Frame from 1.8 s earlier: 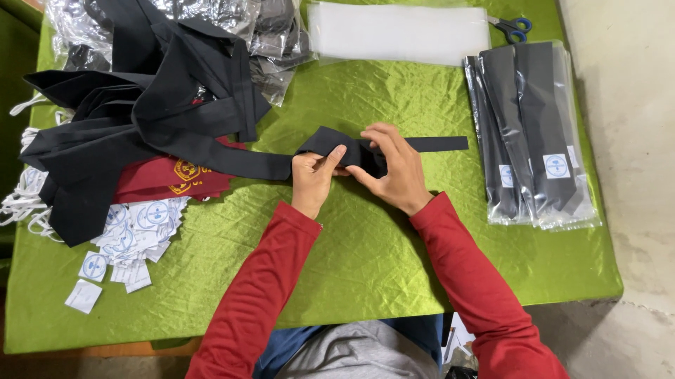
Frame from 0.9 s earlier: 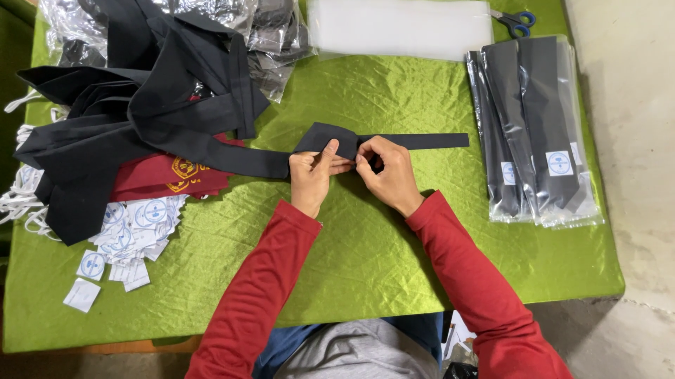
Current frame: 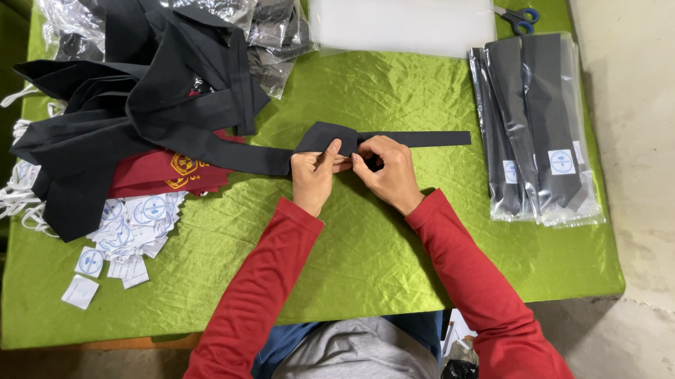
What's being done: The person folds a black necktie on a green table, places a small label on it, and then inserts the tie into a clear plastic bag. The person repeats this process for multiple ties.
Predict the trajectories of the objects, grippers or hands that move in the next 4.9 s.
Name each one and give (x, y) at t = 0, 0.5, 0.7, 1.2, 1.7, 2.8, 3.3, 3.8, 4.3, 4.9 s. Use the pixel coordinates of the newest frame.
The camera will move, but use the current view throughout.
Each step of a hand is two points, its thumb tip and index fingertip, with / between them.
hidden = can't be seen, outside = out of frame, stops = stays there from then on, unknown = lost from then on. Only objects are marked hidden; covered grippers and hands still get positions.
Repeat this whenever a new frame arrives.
black necktie: (320, 140) (319, 140) (319, 140) (319, 139) (320, 140) (319, 139) (323, 147) (309, 154) (314, 155) (312, 197)
left hand: (336, 143)/(346, 147) (334, 143)/(345, 148) (335, 143)/(345, 148) (335, 142)/(345, 146) (335, 143)/(344, 146) (333, 141)/(344, 145) (357, 155)/(354, 174) (348, 156)/(347, 183) (366, 164)/(353, 163) (375, 228)/(376, 229)
right hand: (352, 155)/(359, 157) (352, 154)/(359, 157) (351, 154)/(359, 157) (352, 153)/(358, 156) (352, 154)/(359, 157) (346, 151)/(357, 154) (360, 146)/(361, 151) (346, 177)/(347, 152) (372, 147)/(367, 164) (337, 218)/(325, 206)

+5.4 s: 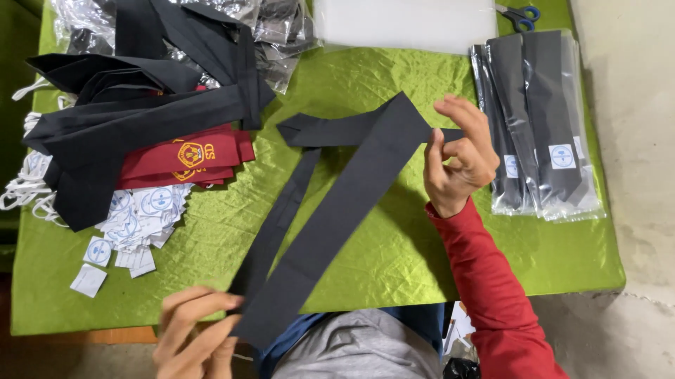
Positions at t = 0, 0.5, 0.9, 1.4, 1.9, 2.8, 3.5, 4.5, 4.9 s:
black necktie: (332, 216) (260, 227) (273, 229) (270, 239) (273, 238) stops
left hand: (234, 334)/(245, 319) (63, 351)/(82, 339) (69, 350)/(93, 336) (99, 317)/(116, 328) (104, 310)/(121, 313) (101, 304)/(116, 308) (103, 306)/(119, 304) (108, 304)/(123, 302) (102, 302)/(119, 298)
right hand: (439, 124)/(443, 160) (400, 150)/(392, 121) (447, 125)/(427, 122) (316, 199)/(315, 195) (313, 186)/(313, 170) (319, 188)/(314, 167) (325, 173)/(315, 161) (335, 163)/(326, 151) (393, 179)/(373, 169)

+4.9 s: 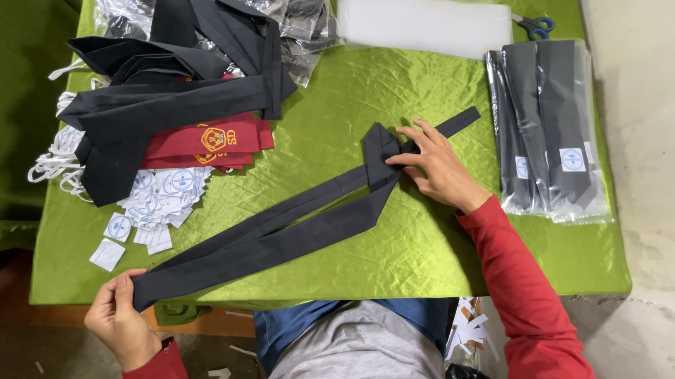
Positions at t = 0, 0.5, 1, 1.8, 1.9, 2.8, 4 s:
black necktie: (291, 223) (312, 207) (335, 188) (324, 191) (318, 164) (312, 185) (316, 183)
left hand: (123, 275)/(139, 273) (134, 269)/(144, 270) (187, 264)/(170, 258) (172, 266)/(163, 248) (147, 262)/(149, 255) (143, 272)/(114, 264) (215, 248)/(203, 227)
right hand: (407, 173)/(388, 163) (431, 140)/(433, 138) (464, 100)/(469, 78) (448, 133)/(452, 132) (458, 117)/(455, 109) (439, 109)/(459, 105) (445, 123)/(445, 122)

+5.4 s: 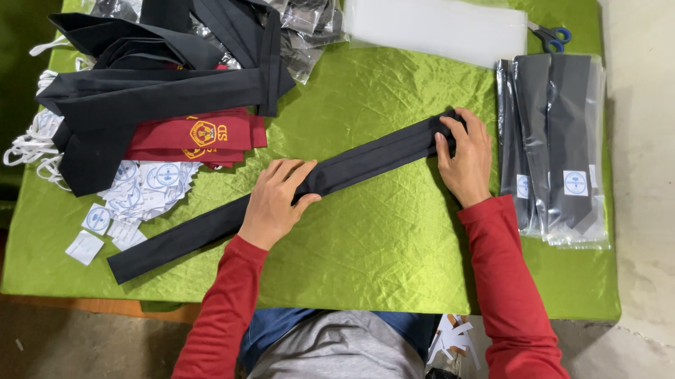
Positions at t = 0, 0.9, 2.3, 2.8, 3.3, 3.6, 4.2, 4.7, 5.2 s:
black necktie: (306, 185) (305, 190) (304, 195) (292, 199) (326, 183) (329, 183) (330, 184) (324, 186) (322, 185)
left hand: (318, 196)/(313, 165) (347, 218)/(332, 173) (133, 281)/(94, 264) (128, 278)/(80, 267) (214, 273)/(177, 240) (217, 271)/(187, 239) (254, 261)/(221, 223) (269, 259)/(250, 219) (158, 265)/(126, 256)
right hand: (440, 134)/(443, 120) (420, 141)/(430, 114) (473, 121)/(474, 115) (481, 112)/(473, 108) (530, 89)/(531, 81) (532, 95)/(529, 88) (417, 150)/(418, 133) (424, 143)/(426, 115) (389, 174)/(387, 156)

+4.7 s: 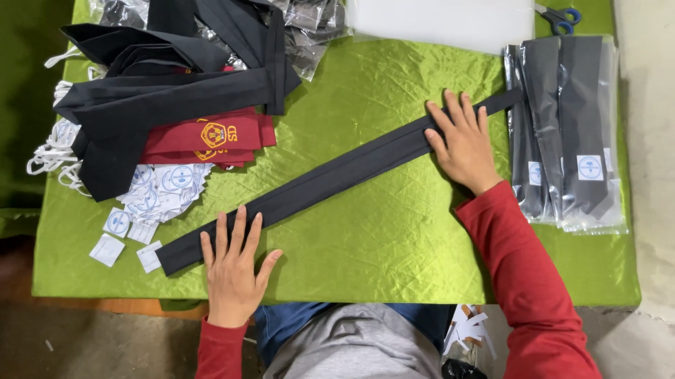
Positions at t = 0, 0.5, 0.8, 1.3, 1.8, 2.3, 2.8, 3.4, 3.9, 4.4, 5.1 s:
black necktie: (329, 178) (328, 177) (325, 177) (318, 180) (305, 182) (298, 186) (297, 187) (294, 189) (312, 191) (350, 158) (352, 165)
left hand: (278, 252)/(258, 214) (172, 261)/(141, 253) (171, 262)/(144, 250) (158, 267)/(130, 255) (145, 272)/(101, 263) (146, 270)/(118, 259) (145, 270)/(120, 259) (141, 274)/(112, 261) (267, 253)/(236, 209) (312, 216)/(308, 185) (321, 220)/(320, 195)
right hand: (427, 131)/(429, 102) (393, 163)/(391, 145) (369, 183)/(367, 167) (499, 106)/(502, 86) (480, 98)/(488, 83) (465, 82)/(478, 60) (372, 152)/(376, 129) (394, 161)/(391, 143) (262, 258)/(253, 211) (444, 118)/(409, 102) (384, 134)/(391, 96)

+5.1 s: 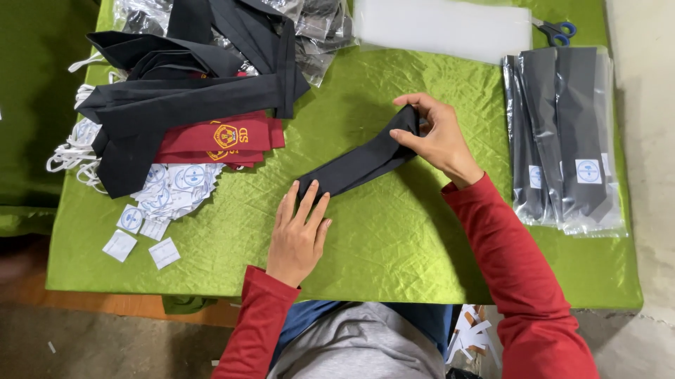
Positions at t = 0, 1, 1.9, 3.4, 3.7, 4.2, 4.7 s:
black necktie: (359, 165) (369, 154) (404, 158) (401, 159) (400, 156) (404, 153) (412, 137)
left hand: (328, 219)/(328, 195) (328, 219)/(324, 189) (369, 217)/(374, 202) (394, 143)/(390, 107) (392, 140)/(389, 104) (393, 132)/(398, 105) (399, 133)/(392, 111)
right hand: (390, 136)/(396, 101) (429, 115)/(432, 102) (441, 123)/(432, 117) (406, 111)/(410, 86) (409, 109)/(403, 108) (401, 119)/(405, 102) (425, 113)/(422, 104)

